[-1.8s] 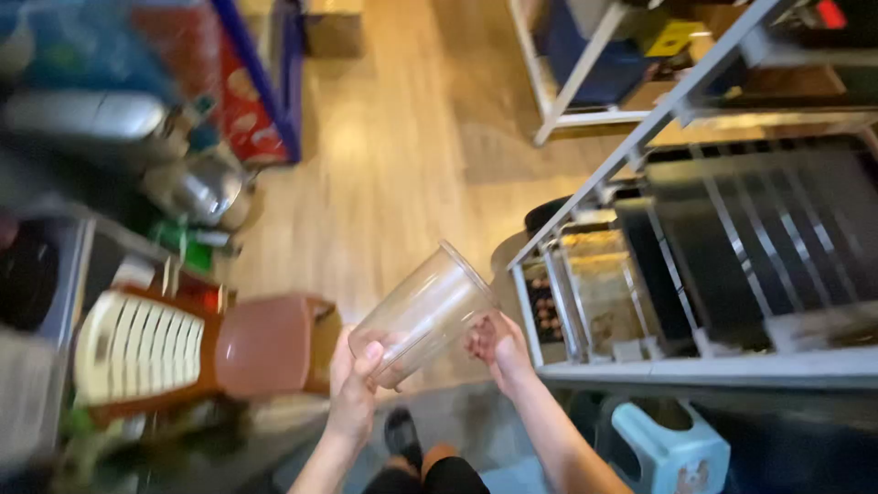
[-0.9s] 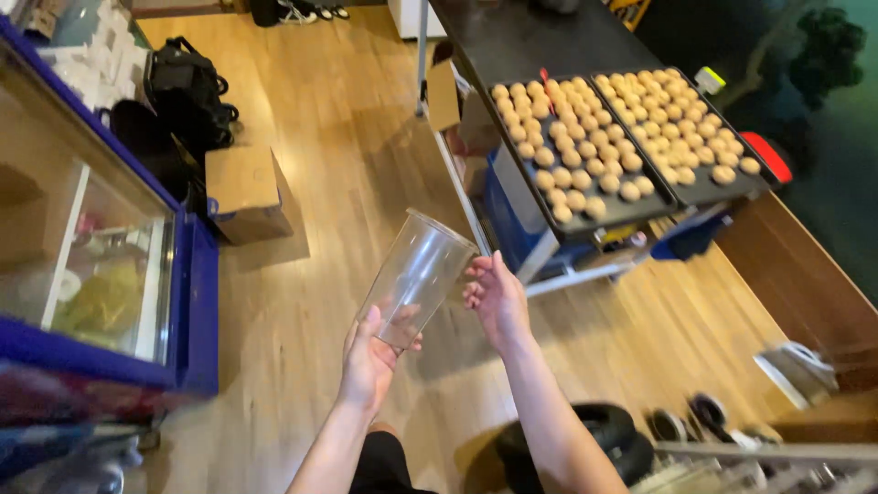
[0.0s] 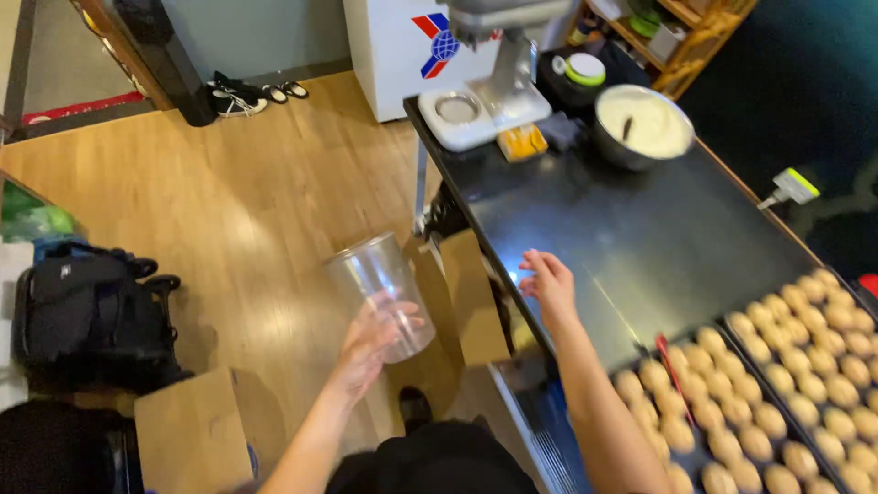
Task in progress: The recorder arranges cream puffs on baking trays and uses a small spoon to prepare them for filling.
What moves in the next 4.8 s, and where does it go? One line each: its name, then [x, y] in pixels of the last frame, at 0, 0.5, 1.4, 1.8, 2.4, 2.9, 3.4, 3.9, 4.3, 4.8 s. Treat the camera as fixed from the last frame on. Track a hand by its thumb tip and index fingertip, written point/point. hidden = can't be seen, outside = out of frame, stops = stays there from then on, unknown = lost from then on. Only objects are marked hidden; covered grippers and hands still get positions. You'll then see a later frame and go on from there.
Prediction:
clear plastic cup: [383, 298] [312, 112] outside outside outside outside [596, 71] [640, 128] [623, 134] [597, 155]
white paper tissue: hidden hidden hidden outside outside outside outside [612, 24] [627, 59] [636, 112]
steel bowl of custard cream: [642, 128] [642, 128] [642, 128] [642, 128] [642, 128] [642, 128] [642, 128] [642, 128] [642, 128] [600, 178]
left hand: [393, 332]/[394, 291] [325, 108]/[321, 101] outside outside outside outside [615, 38]/[599, 60] [637, 103]/[648, 126] [635, 111]/[629, 131] [641, 187]/[618, 220]
right hand: [533, 255]/[525, 256] [405, 65]/[399, 74] outside outside outside outside/[519, 4] [557, 35]/[557, 32] [550, 67]/[556, 66] [562, 93]/[566, 103] [587, 126]/[592, 131]

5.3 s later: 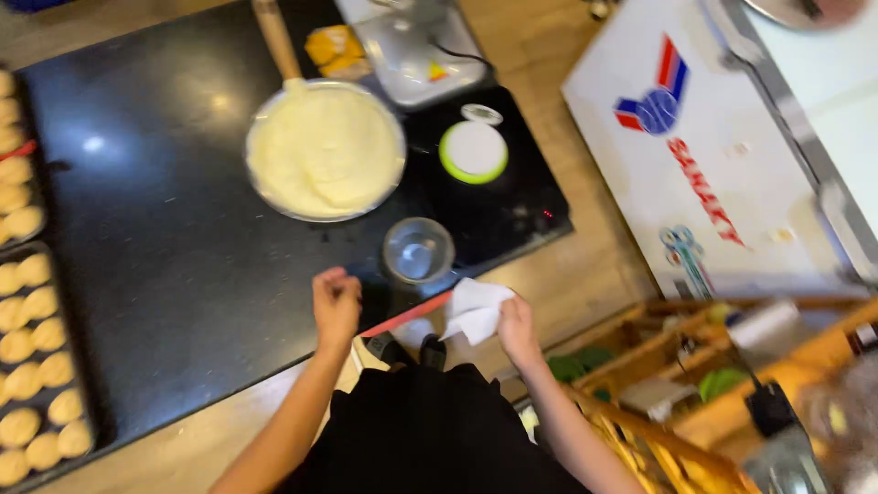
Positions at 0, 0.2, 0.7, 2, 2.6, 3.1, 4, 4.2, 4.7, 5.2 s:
white paper tissue: [476, 310] [523, 325] [678, 373] [828, 208] [778, 207] [779, 222] [868, 264] [812, 313] hidden hidden
clear plastic piping bag: hidden hidden hidden [777, 322] [774, 315] [801, 304] [782, 246] [678, 269] [622, 293] [664, 252]
left hand: [354, 281]/[342, 271] [475, 331]/[470, 300] [582, 331]/[570, 333] [700, 238]/[695, 249] [664, 228]/[664, 238] [666, 247]/[646, 245] [723, 271]/[704, 279] [660, 277]/[649, 295] [620, 266]/[561, 259] [658, 273]/[642, 274]
right hand: [504, 303]/[490, 305] [501, 314]/[494, 301] [580, 332]/[571, 339] [736, 309]/[763, 313] [748, 313]/[763, 316] [807, 261]/[820, 259] [842, 197]/[825, 155] [729, 254]/[699, 240] [595, 298]/[619, 281] [653, 261]/[665, 245]

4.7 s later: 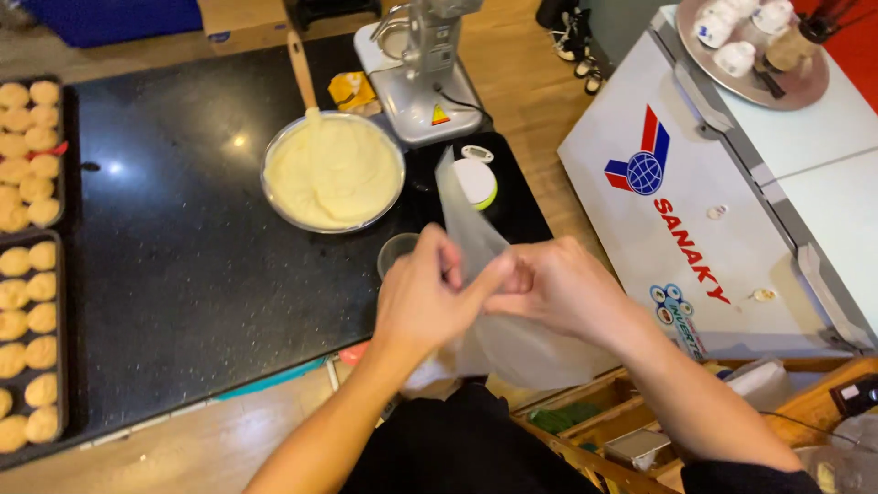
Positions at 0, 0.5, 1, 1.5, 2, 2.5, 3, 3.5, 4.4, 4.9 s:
clear plastic cup: [399, 257] [399, 257] [399, 257] [399, 257] [385, 260] [400, 258] [393, 273] [380, 259] stops
white paper tissue: hidden hidden hidden hidden hidden hidden hidden [345, 352] [402, 356] hidden
clear plastic piping bag: [501, 295] [557, 266] [534, 292] [407, 237] [381, 254] [392, 252] [392, 268] [376, 262] [370, 270] [370, 270]
left hand: [501, 269]/[450, 261] [549, 284]/[536, 286] [584, 367]/[582, 354] [583, 334]/[542, 329] [423, 297]/[379, 223] [425, 303]/[385, 233] [401, 311]/[374, 273] [327, 287]/[355, 300] [356, 328]/[373, 340] [368, 324]/[371, 326]
right hand: [483, 304]/[507, 288] [558, 281]/[569, 265] [488, 259]/[470, 252] [382, 242]/[364, 230] [379, 275]/[367, 265] [424, 233]/[439, 223] [411, 260]/[406, 266] [417, 267]/[408, 265] [416, 331]/[413, 317] [488, 283]/[492, 282]

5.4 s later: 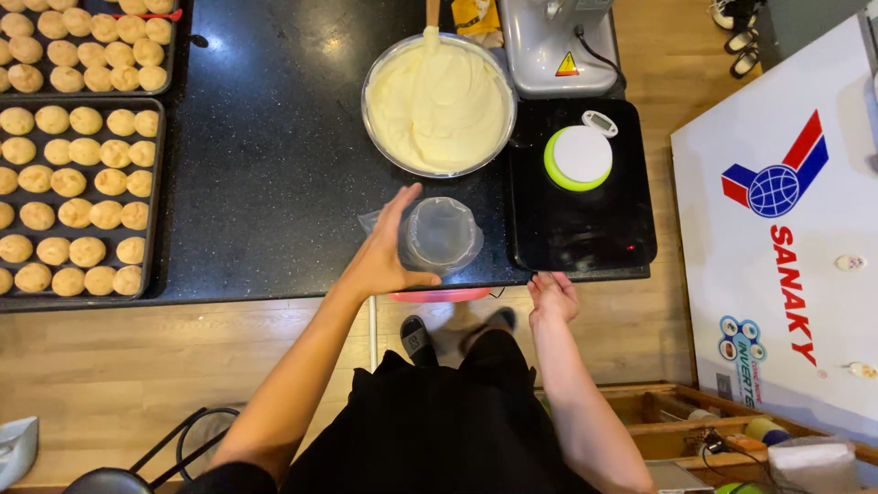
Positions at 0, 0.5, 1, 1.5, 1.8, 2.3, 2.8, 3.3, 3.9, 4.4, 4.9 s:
clear plastic cup: [439, 235] [448, 235] [500, 219] stops
clear plastic piping bag: [429, 236] [449, 231] [455, 207] stops
black baking tray of golden puffs: [77, 198] [77, 198] [77, 198] [77, 198] outside outside outside outside outside outside outside
black baking tray of pale puffs: [85, 45] [85, 45] [85, 45] [85, 45] outside outside outside [206, 50] [249, 139] [237, 151] [231, 141]
left hand: [437, 280]/[408, 183] [461, 258]/[426, 206] [225, 232]/[217, 230] [22, 280]/[42, 285] [69, 270]/[53, 277] [77, 278]/[64, 286] [41, 282]/[29, 283] outside outside outside outside
right hand: [542, 270]/[553, 272] [545, 294]/[553, 273] [317, 304]/[316, 310] [164, 67]/[173, 69] [183, 55]/[194, 47] [165, 44]/[173, 46] [209, 84]/[215, 85] [234, 170]/[238, 173] [171, 276]/[168, 278] [146, 287]/[142, 292] [128, 271]/[144, 278]

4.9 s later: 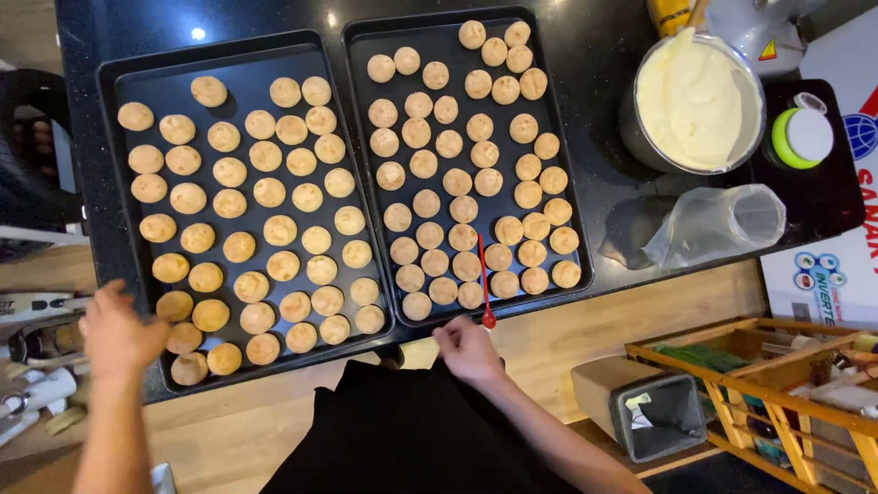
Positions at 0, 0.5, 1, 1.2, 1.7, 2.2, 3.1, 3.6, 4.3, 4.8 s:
small red spoon: [484, 281] [498, 275] [583, 295] [607, 291] [553, 256] [537, 166] [468, 293] [498, 315] [517, 317] [479, 315]
round cream puff: [335, 329] [335, 329] [335, 329] [335, 329] [335, 329] [335, 329] [298, 322] [301, 322] [307, 322] [278, 318]
round cream puff: [369, 320] [369, 320] [369, 320] [369, 320] [369, 320] [369, 320] [369, 320] [369, 320] [361, 249] [360, 252]
batch of pale cream puffs: [471, 176] [471, 176] [473, 195] [474, 192] [475, 187] [473, 111] [499, 134] stops
batch of golden cream puffs: [247, 226] [247, 226] [247, 226] [247, 226] [247, 226] [247, 226] [248, 224] [241, 230] [265, 225] [236, 200]
left hand: [155, 321]/[122, 288] [494, 328]/[490, 307] [518, 338]/[517, 296] [518, 335]/[513, 291] [523, 317]/[514, 261] [496, 212]/[483, 149] [303, 341]/[297, 294] [318, 337]/[297, 301] [375, 283]/[376, 257] [322, 326]/[308, 285]
right hand: [437, 333]/[445, 337] [507, 311]/[511, 296] [599, 315]/[583, 297] [598, 324]/[606, 287] [547, 316]/[558, 242] [520, 228]/[534, 147] [446, 326]/[457, 297] [481, 337]/[496, 321] [509, 329]/[499, 323] [464, 322]/[454, 320]

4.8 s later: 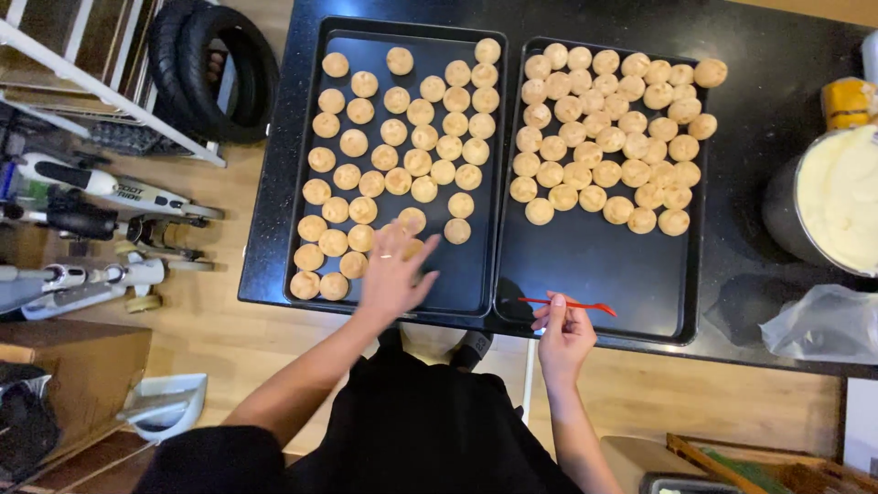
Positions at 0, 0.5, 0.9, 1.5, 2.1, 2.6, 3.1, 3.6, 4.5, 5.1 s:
small red spoon: [567, 303] [546, 294] [550, 295] [550, 293] [544, 285] [604, 327] [593, 339] [582, 312] [605, 354] [605, 355]
round cream puff: [413, 250] [404, 238] [404, 238] [404, 238] [444, 291] [498, 340] [521, 355] [506, 334] [498, 368] [498, 368]
round cream puff: [457, 231] [457, 231] [457, 231] [457, 231] [457, 231] [457, 231] [457, 231] [457, 231] [464, 261] [491, 289]
batch of golden cream puffs: [391, 158] [391, 146] [393, 112] [391, 123] [418, 169] stops
left hand: [434, 274]/[433, 236] [402, 221]/[394, 177] [372, 231]/[342, 179] [354, 183]/[332, 151] [449, 264]/[447, 260] [468, 264]/[504, 292] [509, 288]/[523, 323] [502, 288]/[514, 314] [497, 293]/[477, 266] [510, 285]/[529, 319]
right hand: [559, 298]/[548, 296] [536, 290]/[527, 289] [541, 290]/[532, 288] [539, 288]/[528, 285] [545, 274]/[520, 278] [577, 311]/[548, 320] [542, 328]/[529, 341] [558, 301]/[533, 323] [595, 338]/[565, 343] [562, 334]/[547, 344]

